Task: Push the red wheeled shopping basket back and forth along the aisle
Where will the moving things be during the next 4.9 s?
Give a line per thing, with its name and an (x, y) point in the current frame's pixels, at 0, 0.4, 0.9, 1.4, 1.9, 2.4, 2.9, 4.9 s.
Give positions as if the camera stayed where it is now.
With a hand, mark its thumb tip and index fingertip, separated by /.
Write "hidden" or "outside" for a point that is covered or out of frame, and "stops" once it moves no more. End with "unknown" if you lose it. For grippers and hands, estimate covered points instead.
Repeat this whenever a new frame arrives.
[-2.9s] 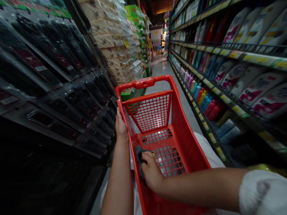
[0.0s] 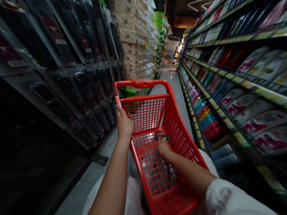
gray and yellow cleaning cloth: (163, 138) (160, 129) (164, 119) (170, 108) (171, 110) (173, 131) (166, 125) hidden
right hand: (159, 145)/(158, 139) (158, 132)/(157, 130) unknown

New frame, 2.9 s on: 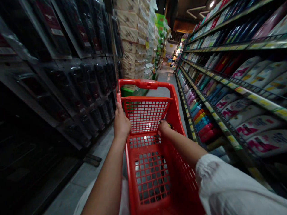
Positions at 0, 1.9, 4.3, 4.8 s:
gray and yellow cleaning cloth: (164, 126) hidden (170, 159) (157, 138)

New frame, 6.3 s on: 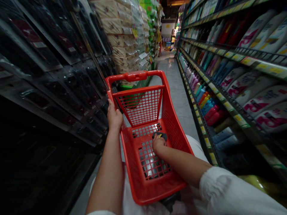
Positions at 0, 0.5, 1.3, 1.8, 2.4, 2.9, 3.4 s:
small red shopping cart: (148, 135) (148, 134) (149, 134) (150, 135) (147, 131) (147, 128) (149, 131)
gray and yellow cleaning cloth: (160, 137) (134, 156) (131, 149) (131, 147) (130, 170) (174, 164) (143, 165)
right hand: (155, 142)/(154, 135) (130, 147)/(124, 141) (127, 143)/(122, 127) (133, 143)/(118, 136) (139, 174)/(122, 186) (167, 168)/(157, 175) (140, 167)/(137, 166)

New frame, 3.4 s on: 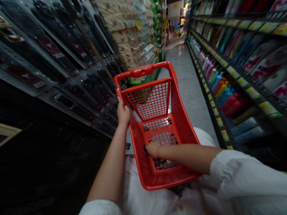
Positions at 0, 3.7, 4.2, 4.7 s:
gray and yellow cleaning cloth: (153, 154) (196, 173) (162, 170) (178, 126)
right hand: (151, 156)/(148, 155) (198, 174)/(193, 181) (170, 174)/(166, 174) (180, 134)/(178, 134)

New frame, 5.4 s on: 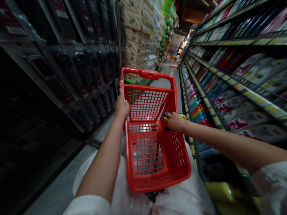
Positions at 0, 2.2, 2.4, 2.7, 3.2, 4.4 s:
gray and yellow cleaning cloth: (170, 120) hidden hidden (143, 130) (155, 126) (136, 140)

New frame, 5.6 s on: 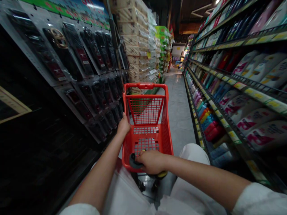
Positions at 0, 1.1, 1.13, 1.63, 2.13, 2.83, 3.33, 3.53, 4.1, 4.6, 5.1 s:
small red shopping cart: (147, 129) (143, 126) (143, 126) (142, 126) (144, 123) (146, 118) (147, 118) (147, 117) (151, 116) stops
gray and yellow cleaning cloth: (141, 163) (156, 119) (155, 123) (159, 115) (166, 109) (171, 104) (184, 97) (189, 94) (188, 98) (178, 102) (182, 105)
left hand: (128, 123)/(123, 113) (127, 116)/(125, 107) (127, 116)/(125, 107) (129, 111)/(130, 105) (158, 122)/(159, 129) (155, 122)/(152, 128) (154, 124)/(151, 130) (156, 123)/(153, 129) (158, 121)/(153, 128) (159, 119)/(156, 125) (160, 119)/(155, 126)
right hand: (141, 169)/(138, 165) (152, 127)/(156, 125) (151, 130)/(155, 128) (154, 122)/(159, 121) (165, 113)/(162, 109) (170, 109)/(166, 107) unknown

